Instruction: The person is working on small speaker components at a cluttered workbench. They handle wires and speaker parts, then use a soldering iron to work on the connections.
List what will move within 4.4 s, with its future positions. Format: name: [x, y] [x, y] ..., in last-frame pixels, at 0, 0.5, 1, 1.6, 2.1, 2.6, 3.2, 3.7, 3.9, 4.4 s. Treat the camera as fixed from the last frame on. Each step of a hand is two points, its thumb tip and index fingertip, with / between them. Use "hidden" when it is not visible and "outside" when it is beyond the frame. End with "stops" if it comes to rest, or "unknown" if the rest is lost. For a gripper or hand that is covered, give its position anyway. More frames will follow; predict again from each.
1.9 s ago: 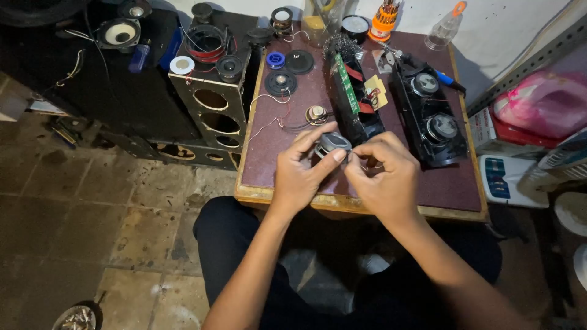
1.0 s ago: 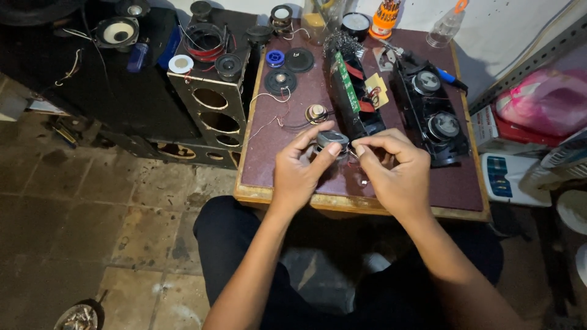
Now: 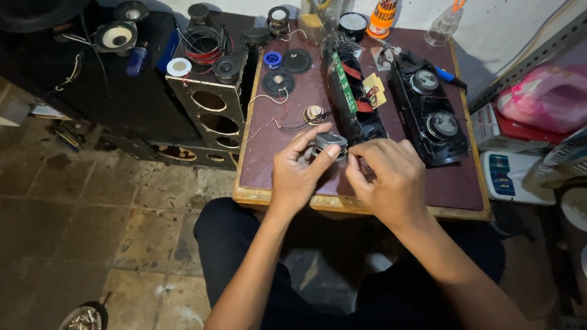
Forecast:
left hand: [340, 150]/[330, 125] [337, 144]/[331, 129] [327, 139]/[325, 124] [335, 143]/[328, 124] [334, 144]/[327, 124] [335, 144]/[328, 125] [333, 142]/[327, 123] [337, 156]/[327, 119] [339, 160]/[331, 118] [335, 162]/[330, 123]
right hand: [352, 153]/[349, 152] [354, 155]/[351, 156] [352, 155]/[347, 143] [354, 150]/[347, 148] [358, 152]/[354, 150] [355, 149]/[347, 145] [367, 150]/[349, 155] [353, 147]/[349, 145] [348, 147]/[344, 146] [348, 152]/[344, 154]

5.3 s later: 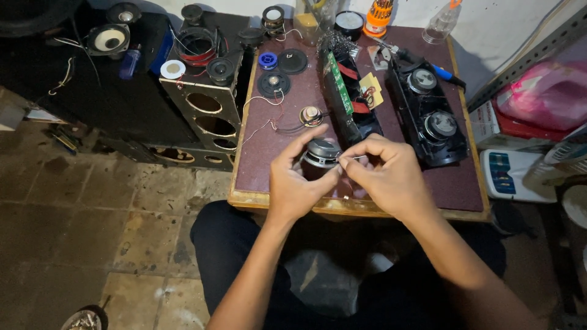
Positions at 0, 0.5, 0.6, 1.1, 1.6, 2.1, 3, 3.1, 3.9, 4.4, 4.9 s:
small round black speaker driver with wire leads: [322, 153] [321, 154] [321, 152] [320, 152] [317, 166] [317, 166] [325, 171] [325, 172] [332, 170] [341, 169] [342, 173]
left hand: [341, 168]/[326, 126] [341, 169]/[327, 126] [343, 168]/[328, 124] [343, 164]/[324, 129] [325, 174]/[319, 153] [316, 173]/[319, 151] [326, 165]/[330, 157] [326, 166]/[331, 157] [331, 163]/[335, 155] [338, 164]/[336, 155] [338, 160]/[340, 151]
right hand: [345, 164]/[340, 155] [347, 157]/[340, 160] [343, 157]/[339, 157] [351, 153]/[345, 151] [333, 156]/[330, 159] [337, 148]/[329, 158] [338, 147]/[332, 155] [341, 146]/[333, 155] [342, 141]/[337, 146] [356, 142]/[344, 149] [357, 142]/[355, 149]

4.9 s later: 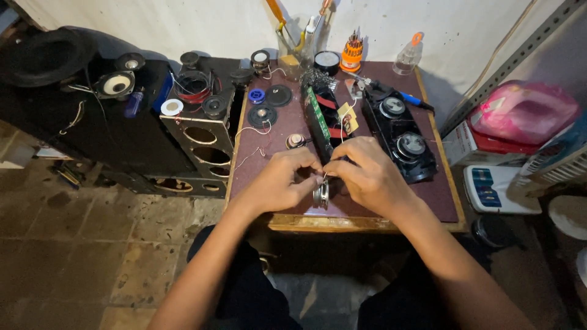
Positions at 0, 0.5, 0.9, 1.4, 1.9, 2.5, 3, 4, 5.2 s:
small round black speaker driver with wire leads: [322, 192] [322, 191] [319, 190] [332, 188] [343, 187] stops
left hand: [318, 180]/[319, 173] [320, 180]/[319, 174] [312, 173]/[311, 174] [320, 179]/[320, 180] [330, 182]/[328, 185] [319, 182]/[318, 182] [331, 193]/[330, 182] [327, 188]/[327, 183] [328, 194]/[329, 184]
right hand: [332, 164]/[332, 170] [324, 168]/[324, 164] [309, 204]/[331, 177] [320, 201]/[330, 166] [336, 202]/[340, 165] stops

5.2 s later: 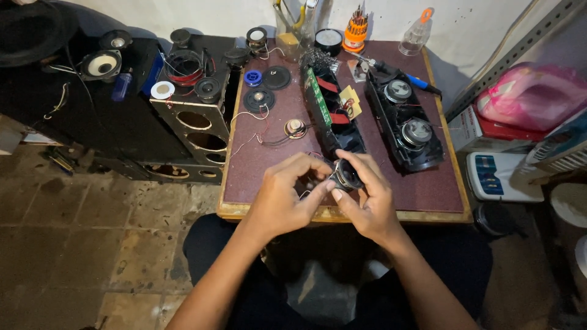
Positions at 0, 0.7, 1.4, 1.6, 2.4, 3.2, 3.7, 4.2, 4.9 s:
small round black speaker driver with wire leads: [346, 174] [344, 175] [350, 168] [349, 168] [351, 170] [353, 167] [353, 170] [355, 166] [359, 168]
left hand: [329, 185]/[330, 174] [322, 180]/[325, 174] [334, 170]/[334, 165] [331, 169]/[331, 166] [333, 165]/[332, 174] [335, 173]/[336, 169] [335, 168]/[338, 169] [334, 172]/[334, 177] [340, 174]/[344, 172]
right hand: [336, 189]/[342, 152] [335, 185]/[338, 148] [341, 182]/[343, 144] [339, 182]/[343, 146] [340, 183]/[345, 146] [345, 182]/[347, 145] [342, 183]/[347, 147] [347, 179]/[351, 144] [345, 180]/[355, 145]

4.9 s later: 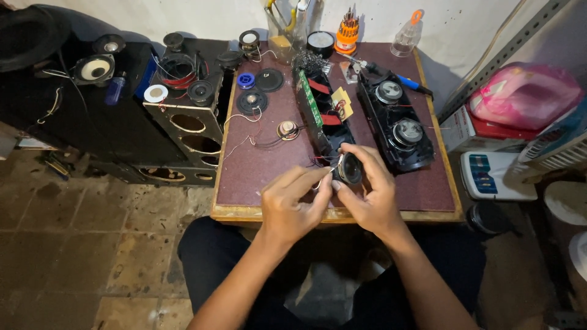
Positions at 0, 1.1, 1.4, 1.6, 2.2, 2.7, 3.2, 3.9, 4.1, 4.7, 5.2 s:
small round black speaker driver with wire leads: [349, 169] [343, 171] [342, 172] [343, 170] [343, 171] [342, 172] [342, 172] [337, 166] [328, 147] [319, 65] [316, 44]
left hand: [330, 175]/[333, 173] [326, 174]/[332, 170] [324, 174]/[330, 167] [324, 173]/[329, 164] [325, 175]/[327, 167] [323, 175]/[323, 168] [323, 172]/[326, 168] [288, 151]/[288, 149] [306, 112]/[315, 106] [317, 23]/[341, 42] [301, 24]/[318, 8]
right hand: [335, 181]/[345, 146] [332, 181]/[340, 149] [330, 180]/[339, 149] [331, 180]/[339, 149] [330, 182]/[339, 151] [330, 182]/[338, 151] [330, 181]/[340, 150] [328, 183]/[334, 143] [325, 168]/[322, 126] [317, 92]/[314, 47] [333, 58]/[334, 47]

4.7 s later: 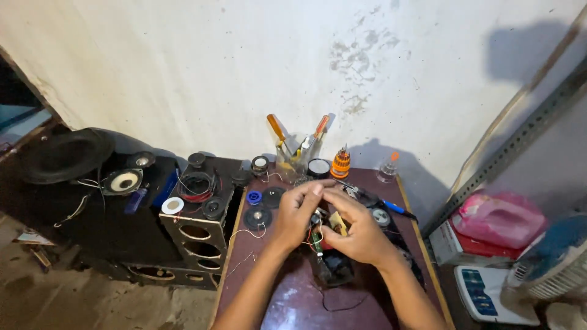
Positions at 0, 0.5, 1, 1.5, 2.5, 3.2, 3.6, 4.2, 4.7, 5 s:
small round black speaker driver with wire leads: [321, 209] [319, 193] [319, 197] stops
left hand: [321, 183]/[338, 193] [309, 183]/[320, 164] [318, 198]/[322, 167] [316, 197]/[321, 165] [311, 198]/[326, 172] [314, 200]/[326, 170] [319, 207]/[327, 171] [340, 230]/[332, 181] [336, 212]/[331, 181] [329, 203]/[328, 178]
right hand: [319, 228]/[317, 194] [332, 204]/[333, 196] [332, 207]/[332, 204] [337, 203]/[333, 198] [337, 206]/[335, 204] [336, 208]/[334, 207] [337, 208]/[337, 208] [345, 220]/[339, 217] [334, 210]/[330, 206] [336, 201]/[333, 205]

